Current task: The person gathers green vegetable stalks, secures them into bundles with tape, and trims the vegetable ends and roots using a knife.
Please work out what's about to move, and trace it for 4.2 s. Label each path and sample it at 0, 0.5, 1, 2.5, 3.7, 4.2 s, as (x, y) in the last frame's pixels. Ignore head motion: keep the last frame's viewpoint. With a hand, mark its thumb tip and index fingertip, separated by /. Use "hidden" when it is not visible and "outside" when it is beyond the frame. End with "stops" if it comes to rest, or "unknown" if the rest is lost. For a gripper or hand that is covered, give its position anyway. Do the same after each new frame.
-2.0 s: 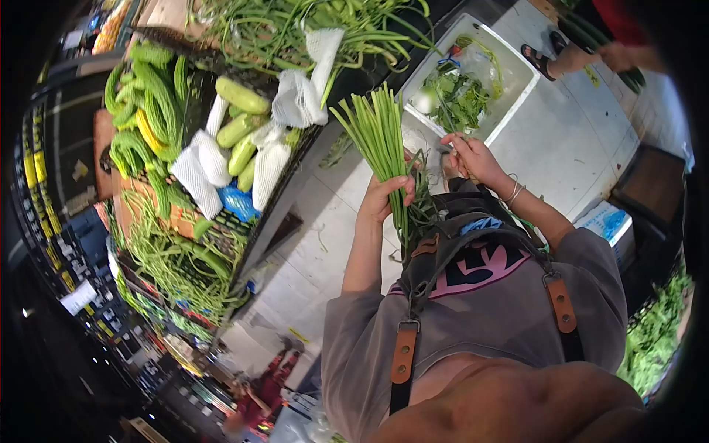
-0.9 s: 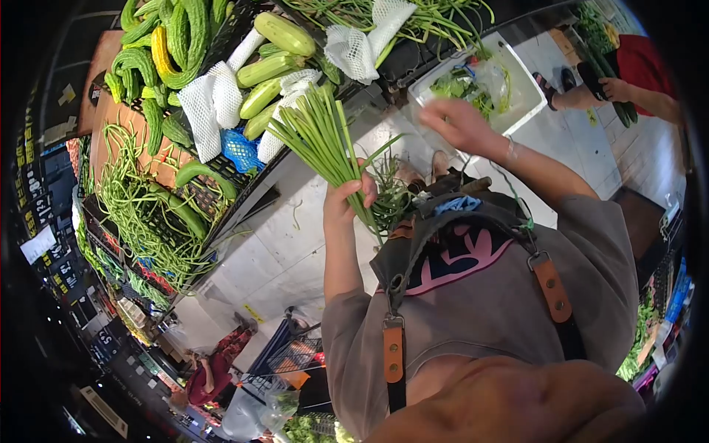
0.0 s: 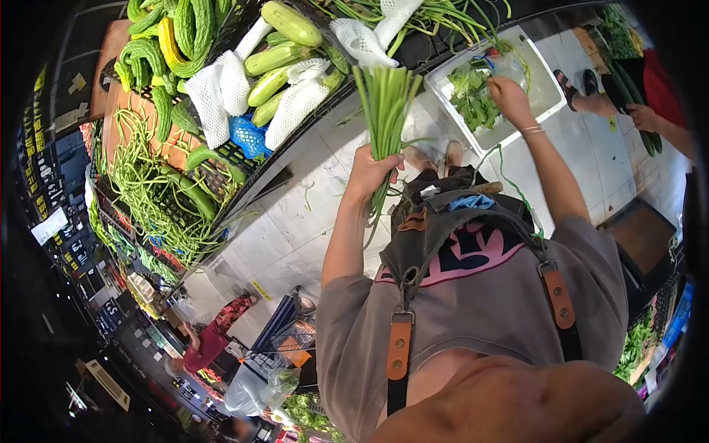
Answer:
bunch of green garlic scapes: (384, 142) (396, 105) (463, 129) (455, 92) (454, 134) (467, 120)
left hand: (401, 159)/(399, 160) (412, 97)/(399, 84) (464, 111)/(465, 101) (453, 96)/(431, 75) (465, 127)/(462, 116) (489, 119)/(479, 108)
right hand: (486, 89)/(489, 80) (429, 149)/(418, 105) (468, 156)/(465, 156) (438, 99)/(445, 85) (453, 90)/(454, 81) (479, 106)/(471, 92)

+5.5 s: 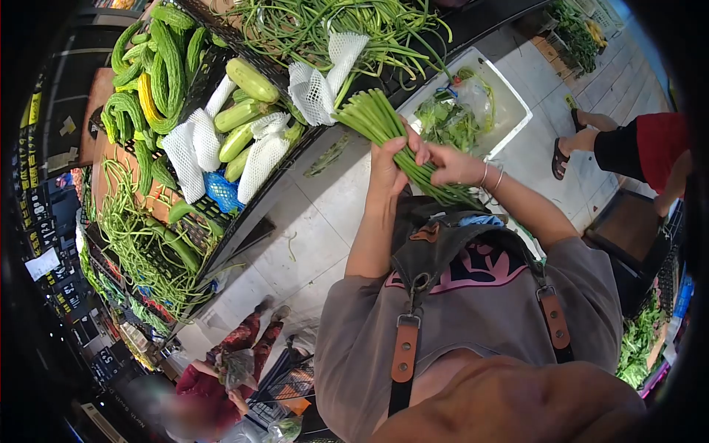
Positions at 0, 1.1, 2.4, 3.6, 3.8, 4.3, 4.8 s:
bunch of green garlic scapes: (405, 153) (416, 155) (397, 140) (490, 158) (493, 150) (467, 129) (427, 60)
left hand: (407, 140)/(408, 121) (402, 129)/(410, 110) (380, 108)/(387, 111) (496, 135)/(502, 91) (523, 181)/(500, 101) (478, 92)/(472, 89) outside
right hand: (423, 182)/(408, 153) (424, 194)/(419, 190) (389, 151)/(394, 152) (474, 176)/(472, 150) (474, 176)/(474, 142) (460, 170)/(465, 110) (451, 218)/(452, 212)

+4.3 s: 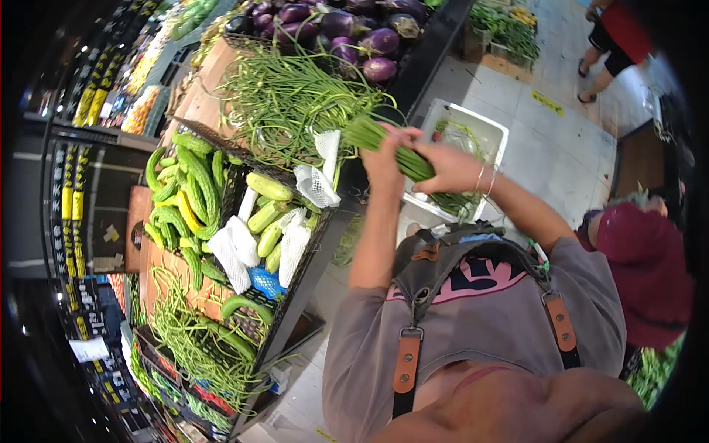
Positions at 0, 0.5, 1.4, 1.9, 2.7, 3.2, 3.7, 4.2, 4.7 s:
bunch of green garlic scapes: (408, 161) (370, 130) (437, 140) (500, 134) (458, 133) (481, 157) (564, 196) (547, 187) hidden
curved knife with wooden handle: hidden hidden (494, 277) (536, 268) (502, 240) (529, 145) (606, 193) (633, 241) (676, 215)
left hand: (397, 133)/(395, 133) (310, 85)/(311, 92) (406, 78)/(409, 74) (512, 106)/(507, 97) (480, 111)/(477, 108) (495, 151)/(498, 148) (577, 196)/(576, 195) (560, 178)/(555, 175) (532, 179)/(524, 168)
right hand: (418, 191)/(405, 150) (452, 241)/(452, 237) (498, 290)/(497, 286) (542, 277)/(539, 273) (518, 258)/(522, 259) (533, 183)/(547, 173) (607, 221)/(614, 212) (629, 261)/(636, 242) (676, 214)/(669, 205)

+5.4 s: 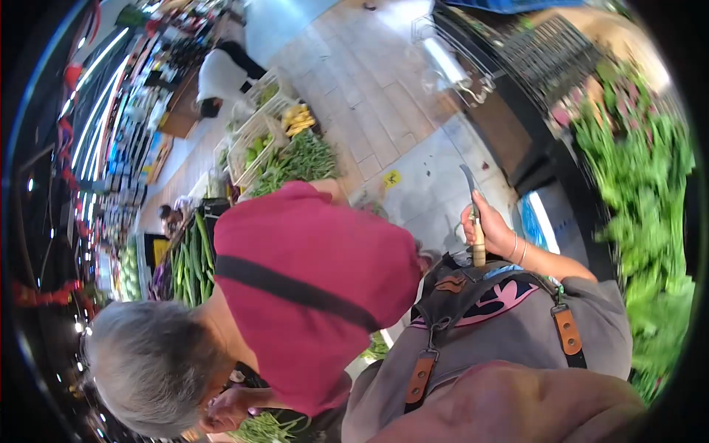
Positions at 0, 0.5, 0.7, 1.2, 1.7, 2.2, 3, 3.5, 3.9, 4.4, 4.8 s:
bunch of green garlic scapes: hidden hidden hidden (310, 124) (279, 66) (263, 36) (221, 29) (208, 46) (196, 58) (173, 88) (163, 102)
curved knife with wooden handle: (475, 213) (412, 90) (374, 57) (324, 13) outside outside hidden hidden hidden hidden hidden
left hand: (238, 359)/(213, 355) (321, 210)/(321, 220) (329, 175)/(333, 181) (304, 115)/(305, 119) (305, 82)/(305, 87) (266, 30)/(265, 33) (222, 28)/(222, 28) (209, 44)/(208, 45) (197, 57)/(196, 58) (174, 87)/(172, 89) (162, 103)/(161, 104)
right hand: (475, 192)/(464, 221) (406, 79)/(407, 97) (372, 49)/(370, 62) (325, 11)/(318, 15) outside/(289, 2) outside (245, 24)/(246, 27) (221, 37)/(223, 38) (196, 62)/(197, 64) (187, 76)/(188, 77) (174, 95)/(175, 96)

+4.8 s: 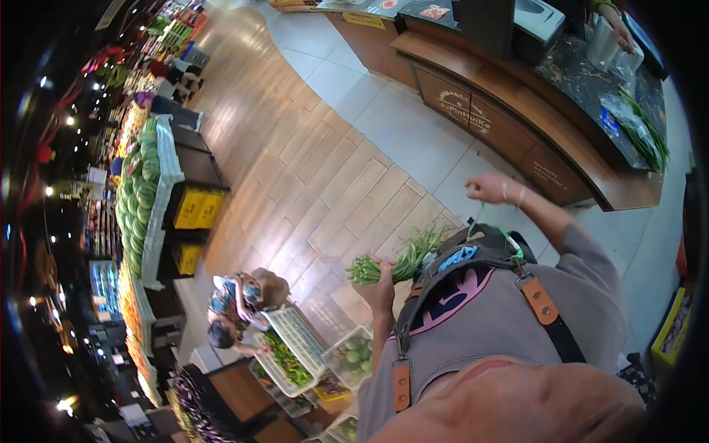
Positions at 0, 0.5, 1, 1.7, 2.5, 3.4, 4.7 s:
bunch of green garlic scapes: (394, 266) (268, 132) (272, 36) outside outside outside outside
left hand: (383, 259)/(379, 259) (265, 126)/(260, 125) (265, 36)/(263, 34) outside outside outside outside
right hand: (470, 199)/(469, 189) (373, 72)/(376, 70) (326, 13)/(329, 15) outside outside outside outside

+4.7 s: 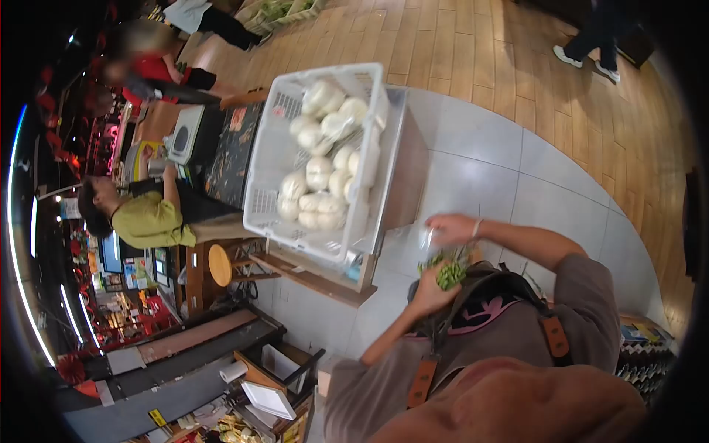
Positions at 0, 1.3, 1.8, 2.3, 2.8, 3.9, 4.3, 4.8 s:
bunch of green garlic scapes: (449, 272) outside outside outside (210, 7) (166, 55) (165, 51) (167, 45)
pale blue tape roll: (428, 238) outside outside outside (210, 5) (171, 52) (168, 46) (170, 33)
left hand: (456, 282)/(453, 270) outside outside outside (208, 6)/(207, 7) (166, 55)/(165, 55) (165, 49)/(165, 49) (166, 43)/(165, 44)
right hand: (431, 244)/(425, 233) outside outside outside (210, 5)/(211, 5) (169, 53)/(169, 55) (167, 46)/(168, 47) (170, 32)/(170, 32)

